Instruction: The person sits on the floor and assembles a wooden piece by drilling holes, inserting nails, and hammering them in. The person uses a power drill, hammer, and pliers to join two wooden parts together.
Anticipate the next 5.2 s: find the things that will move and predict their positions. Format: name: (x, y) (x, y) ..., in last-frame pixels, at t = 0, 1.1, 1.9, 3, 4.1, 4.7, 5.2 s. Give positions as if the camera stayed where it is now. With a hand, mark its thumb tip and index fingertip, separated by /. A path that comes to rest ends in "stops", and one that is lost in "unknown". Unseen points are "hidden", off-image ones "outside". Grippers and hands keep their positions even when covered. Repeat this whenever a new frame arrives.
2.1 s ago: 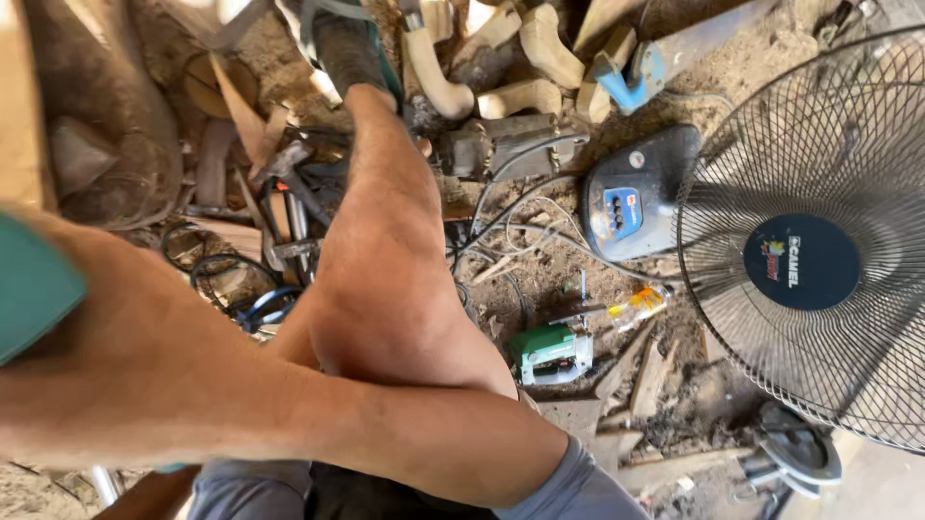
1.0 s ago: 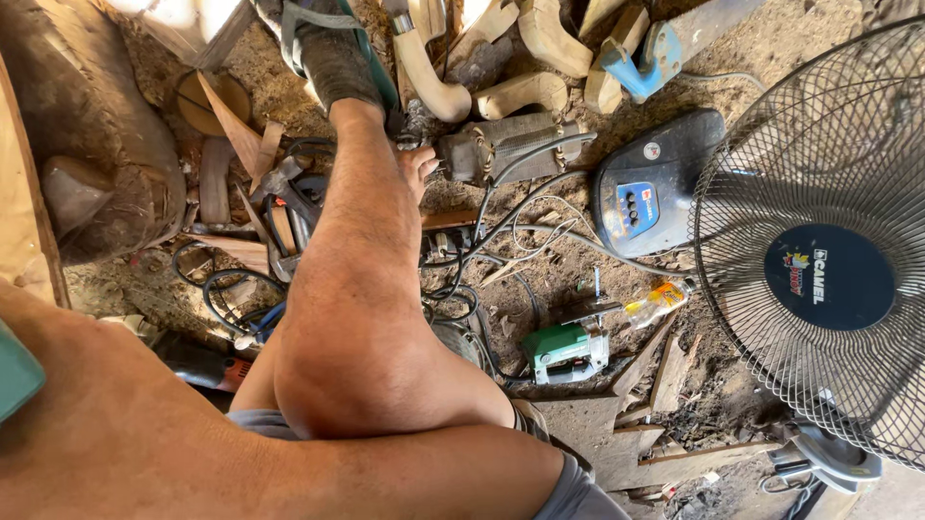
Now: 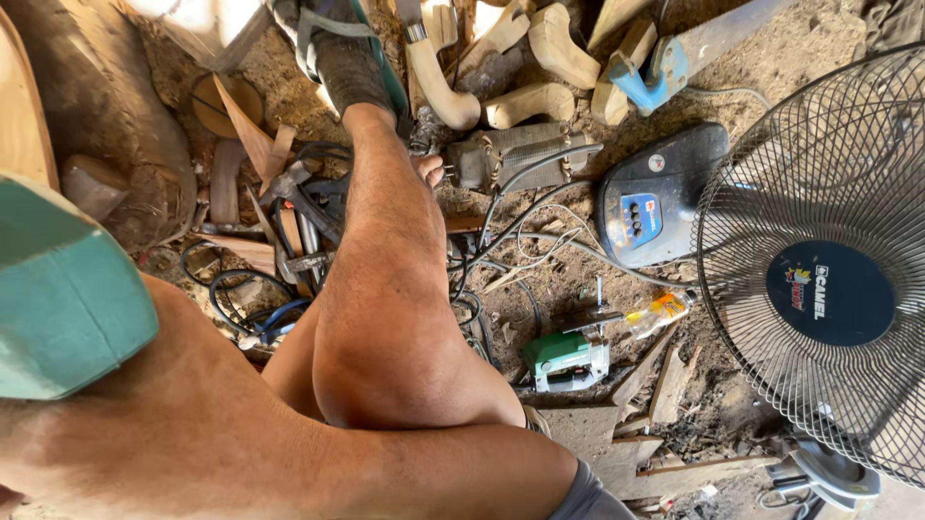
green power drill: (65, 296) outside outside outside (58, 488) (64, 475) (56, 478)
curved flat wooden piece: (20, 116) outside outside outside outside outside outside
left hand: (433, 223)/(425, 200) (89, 395)/(79, 384) (94, 204)/(104, 210) (25, 414)/outside (20, 411)/outside (18, 409)/outside (23, 412)/outside
right hand: outside (24, 512)/outside (36, 517)/(36, 427) outside/(63, 518) (135, 506)/(91, 481) (142, 494)/(96, 469) (136, 492)/(91, 475)

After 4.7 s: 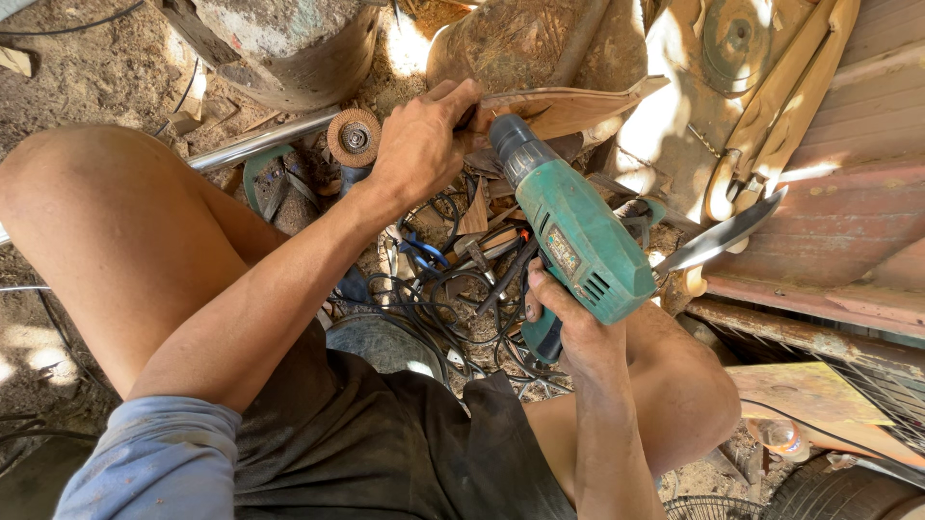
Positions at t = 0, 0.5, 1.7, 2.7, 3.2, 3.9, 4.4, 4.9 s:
curved flat wooden piece: (546, 111) (546, 110) (544, 107) (515, 116) (524, 123) stops
left hand: (483, 139)/(473, 114) (480, 141)/(475, 116) (477, 141)/(473, 108) (466, 144)/(448, 131) (452, 163)/(450, 127) (456, 157)/(459, 113) (451, 155)/(463, 121) (446, 157)/(461, 113)
right hand: (537, 276)/(548, 241) (536, 272)/(547, 240) (532, 270)/(538, 242) (548, 273)/(552, 235) (536, 269)/(539, 232) (531, 267)/(533, 232) (527, 267)/(529, 245) (526, 268)/(529, 244)

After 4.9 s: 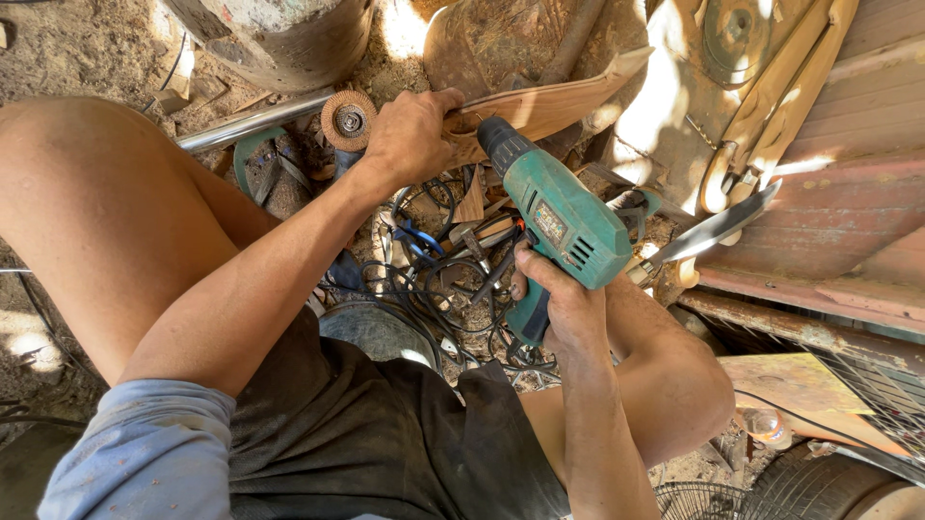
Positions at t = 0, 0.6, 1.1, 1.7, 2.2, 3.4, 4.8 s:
green power drill: (558, 215) (557, 214) (554, 206) (555, 210) (569, 222) (578, 214) (576, 214)
curved flat wooden piece: (523, 110) (524, 109) (522, 106) (524, 110) (521, 109) (501, 120) (500, 122)
left hand: (443, 143)/(458, 97) (439, 145)/(460, 98) (445, 148)/(460, 103) (446, 148)/(460, 100) (445, 149)/(453, 103) (465, 151)/(459, 114) (465, 153)/(461, 115)
right hand: (524, 257)/(527, 233) (520, 255)/(523, 230) (517, 247)/(520, 229) (518, 251)/(523, 226) (531, 261)/(537, 227) stops

